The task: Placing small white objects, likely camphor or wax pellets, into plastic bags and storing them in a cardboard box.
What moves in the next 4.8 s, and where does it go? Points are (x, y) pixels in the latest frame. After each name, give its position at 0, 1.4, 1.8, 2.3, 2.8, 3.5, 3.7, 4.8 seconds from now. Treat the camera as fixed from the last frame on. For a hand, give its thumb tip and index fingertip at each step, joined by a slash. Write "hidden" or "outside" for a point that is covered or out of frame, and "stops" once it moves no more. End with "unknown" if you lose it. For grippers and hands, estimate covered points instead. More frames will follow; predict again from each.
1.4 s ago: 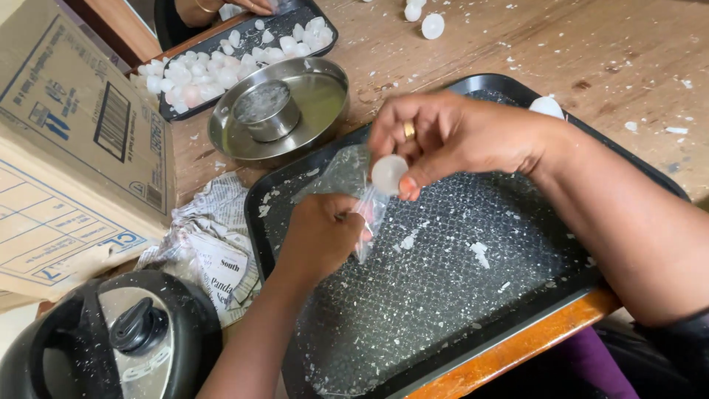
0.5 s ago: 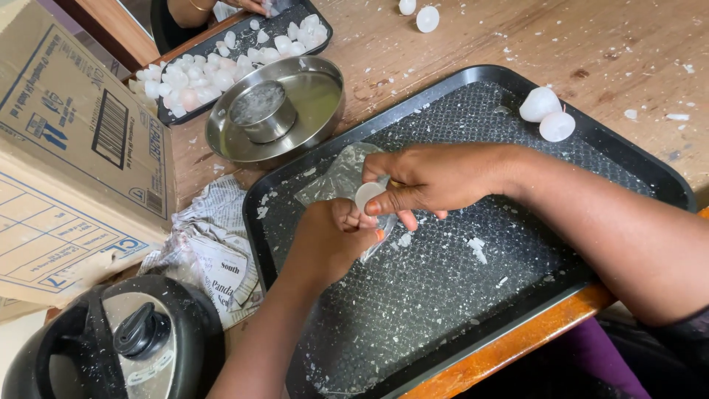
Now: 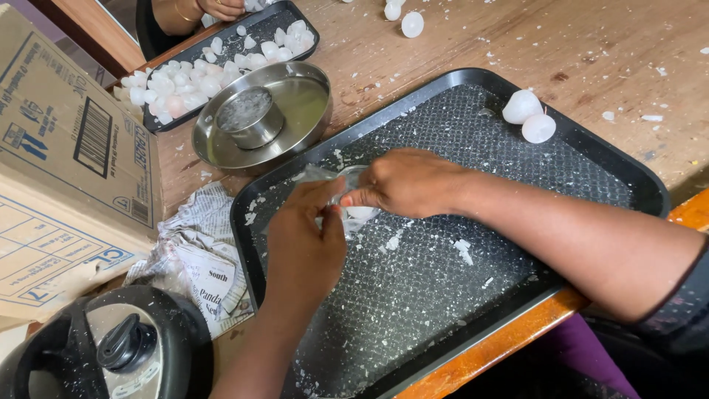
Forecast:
clear zip bag: (341, 197) (365, 199) (361, 187) (363, 187) (381, 195) (388, 201) (391, 180) (399, 190)
small white wax piece: (359, 211) hidden hidden hidden hidden (342, 206) hidden hidden
large white wax piece: (521, 107) (386, 188) (357, 207) (371, 213) (387, 221) (373, 197) (376, 196) (390, 191)
small white wax piece: (538, 129) (538, 129) (538, 129) (538, 129) (510, 135) (488, 139) (421, 231) (426, 206)
left hand: (341, 211)/(341, 179) (358, 234)/(344, 167) (352, 224)/(339, 164) (347, 225)/(351, 174) (353, 223)/(350, 170) (381, 236)/(378, 172) (380, 226)/(366, 167) (404, 240)/(395, 190)
right hand: (341, 210)/(367, 203) (406, 196)/(378, 176) (372, 217)/(358, 185) (375, 224)/(397, 204) (424, 129)/(450, 108) (483, 150)/(476, 121) (408, 237)/(376, 208) (440, 213)/(454, 189)

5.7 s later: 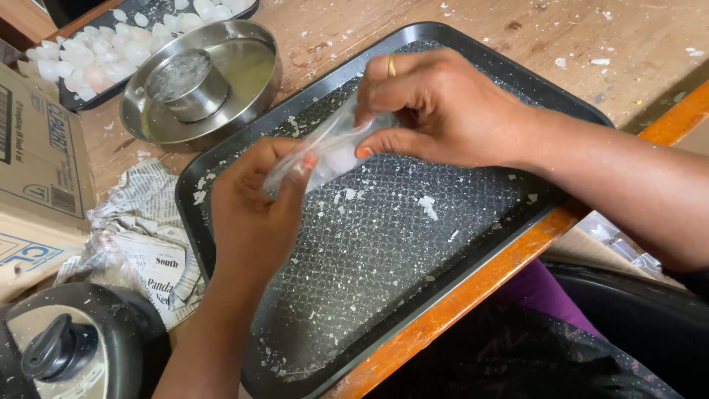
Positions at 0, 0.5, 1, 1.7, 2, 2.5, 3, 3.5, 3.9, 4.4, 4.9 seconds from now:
clear zip bag: (327, 150) (317, 150) (316, 152) (317, 157) (319, 166) (323, 170) (324, 171) (324, 174) (311, 150) (310, 145) (304, 143)
small white wax piece: hidden hidden (312, 216) (298, 217) (298, 220) (298, 220) (298, 221) (299, 221) (295, 212) (291, 210) (289, 201)
large white wax piece: hidden hidden (346, 199) (325, 194) (327, 196) (328, 197) (328, 201) (330, 201) (325, 192) (322, 190) (322, 187)
small white wax piece: (340, 157) (325, 157) (384, 187) (348, 172) stops
left hand: (313, 163)/(312, 155) (294, 158)/(300, 151) (266, 141)/(271, 116) (272, 143)/(287, 130) (287, 148)/(298, 138) (288, 148)/(300, 142) (284, 146)/(287, 144) (294, 148)/(297, 142) (253, 131)/(257, 125) (211, 126)/(243, 118) (239, 129)/(248, 119)
right hand: (369, 155)/(366, 130) (369, 148)/(382, 121) (355, 86)/(341, 76) (341, 116)/(328, 103) (326, 135)/(314, 124) (312, 140)/(304, 131) (312, 141)/(309, 132) (311, 149)/(303, 140) (321, 100)/(324, 96) (346, 77)/(345, 82) (340, 85)/(343, 83)

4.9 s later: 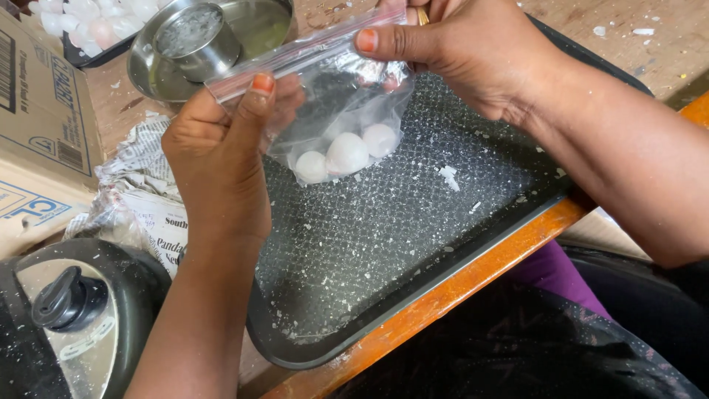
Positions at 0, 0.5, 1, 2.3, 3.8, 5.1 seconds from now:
clear zip bag: (330, 105) (327, 109) (337, 131) (339, 117) (356, 129) (413, 142)
small white wax piece: (311, 167) (309, 168) (310, 176) (312, 171) (322, 178) (376, 212)
large white wax piece: (347, 154) (346, 156) (348, 164) (349, 160) (358, 168) (422, 200)
small white wax piece: (379, 140) (379, 142) (377, 148) (379, 143) (385, 146) (467, 187)
left hand: (265, 83)/(273, 76) (256, 84)/(269, 77) (294, 104)/(294, 94) (287, 97)/(294, 89) (325, 119)/(320, 98) (309, 89)/(361, 85)
right hand: (372, 43)/(375, 41) (378, 41)/(381, 42) (340, 104)/(341, 101) (376, 51)/(361, 55) (370, 95)/(363, 85) (513, 41)/(479, 35)

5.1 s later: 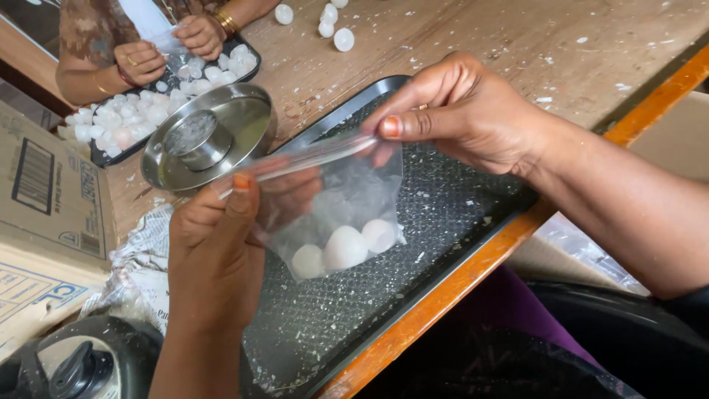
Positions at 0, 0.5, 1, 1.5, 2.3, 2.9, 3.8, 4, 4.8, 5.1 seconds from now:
clear zip bag: (332, 205) (582, 145) outside (688, 236) hidden hidden hidden hidden hidden hidden
small white wax piece: (308, 262) (535, 219) outside hidden hidden hidden hidden hidden hidden hidden
large white wax piece: (345, 248) (588, 210) outside (699, 267) hidden hidden hidden hidden hidden hidden
small white wax piece: (379, 235) (637, 198) outside outside hidden hidden hidden hidden hidden hidden
rounded white wax piece: hidden hidden hidden hidden hidden (353, 33) (366, 101) (370, 119) (356, 120) (356, 120)
black and silver cooker lid: (72, 371) (72, 371) (72, 371) (72, 371) (72, 371) (72, 371) (72, 371) (72, 371) outside outside
left hand: (244, 179)/(290, 168) (530, 94)/(555, 106) outside (658, 195)/(609, 187) outside (382, 107)/(377, 80) (342, 158)/(346, 144) (318, 199)/(319, 178) outside outside
right hand: (393, 128)/(372, 125) (656, 81)/(643, 90) outside (707, 212)/(677, 221) outside (365, 40)/(363, 26) (357, 71)/(357, 60) (362, 131)/(357, 122) (306, 283)/(287, 272) (209, 305)/(210, 300)

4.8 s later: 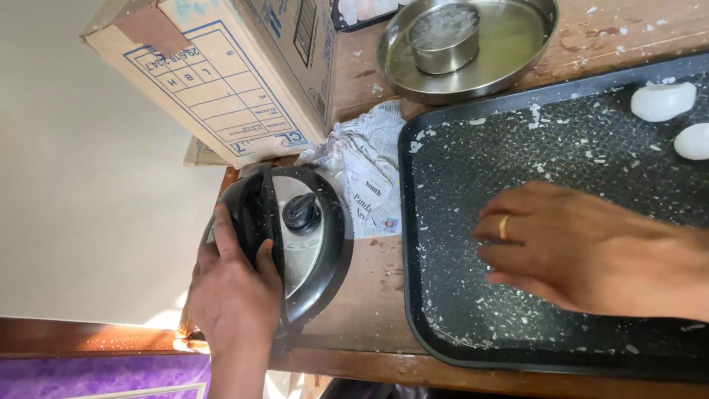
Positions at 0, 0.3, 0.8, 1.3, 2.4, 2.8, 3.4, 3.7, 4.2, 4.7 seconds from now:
rounded white wax piece: (661, 102) (661, 102) (661, 102) (661, 102) (661, 102) (656, 98) (564, 167) (566, 153) (538, 185) (573, 154)
small white wax piece: hidden hidden hidden hidden hidden (698, 145) (640, 185) (634, 179) (608, 210) (661, 191)
black and silver cooker lid: (279, 244) (250, 247) (254, 244) (285, 223) (295, 200) stops
clear zip bag: hidden hidden (378, 176) (554, 194) (585, 213) (558, 27) (515, 164) (515, 178) (499, 161) (534, 172)
left hand: (271, 248)/(216, 211) (189, 226)/(168, 194) (191, 227)/(169, 199) (299, 224)/(265, 189) (567, 184)/(595, 146) (544, 123)/(584, 80) (565, 207)/(551, 184) (552, 206)/(549, 195) (531, 213)/(518, 195) (543, 238)/(547, 228)
right hand: (495, 278)/(476, 251) (386, 233)/(385, 226) (410, 153)/(409, 133) (569, 188)/(582, 181) (614, 162)/(632, 145) (657, 121)/(683, 42) (617, 167)/(589, 135) (614, 163)/(580, 119) (585, 194)/(555, 168) (629, 162)/(595, 153)

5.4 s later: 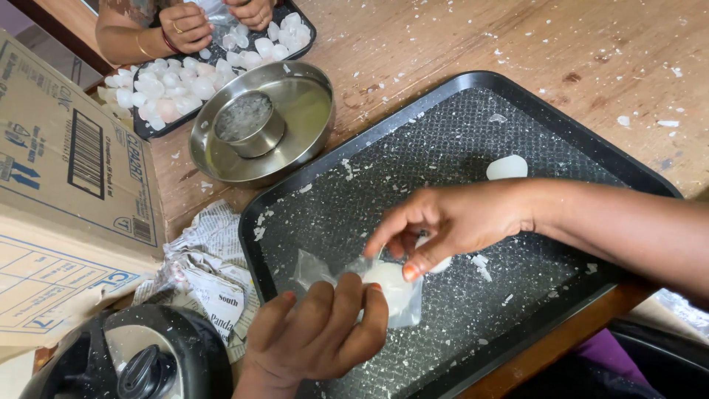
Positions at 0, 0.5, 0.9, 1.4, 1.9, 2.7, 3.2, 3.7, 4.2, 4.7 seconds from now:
rounded white wax piece: (387, 286) (382, 234) (355, 214) (358, 220) (361, 227) hidden hidden (359, 280) (328, 306) (322, 292)
small white wax piece: (434, 256) (427, 201) (414, 150) (331, 226) hidden hidden hidden (412, 290) (379, 295) (376, 274)
large white wax piece with wick: (507, 168) (507, 168) (507, 168) (507, 168) (507, 168) (347, 233) (353, 229) (384, 262) (358, 273) (347, 265)
clear zip bag: (363, 286) (366, 230) (364, 203) (363, 218) (373, 207) (361, 252) (350, 216) (359, 241) (335, 239) (329, 238)
left hand: (366, 294)/(371, 295) (373, 290)/(364, 274) (353, 264)/(349, 252) (354, 255)/(342, 232) (336, 246)/(332, 234) (334, 259)/(336, 236) (329, 258)/(333, 241) (343, 266)/(265, 188) (352, 261)/(332, 223) (309, 229)/(311, 217)
right hand: (405, 277)/(361, 256) (404, 239)/(381, 213) (383, 188)/(385, 157) (326, 252)/(327, 213) (439, 194)/(419, 152) (362, 253)/(350, 222) (376, 246)/(342, 198) (369, 221)/(369, 209) (356, 166)/(351, 165) (348, 188)/(345, 189)

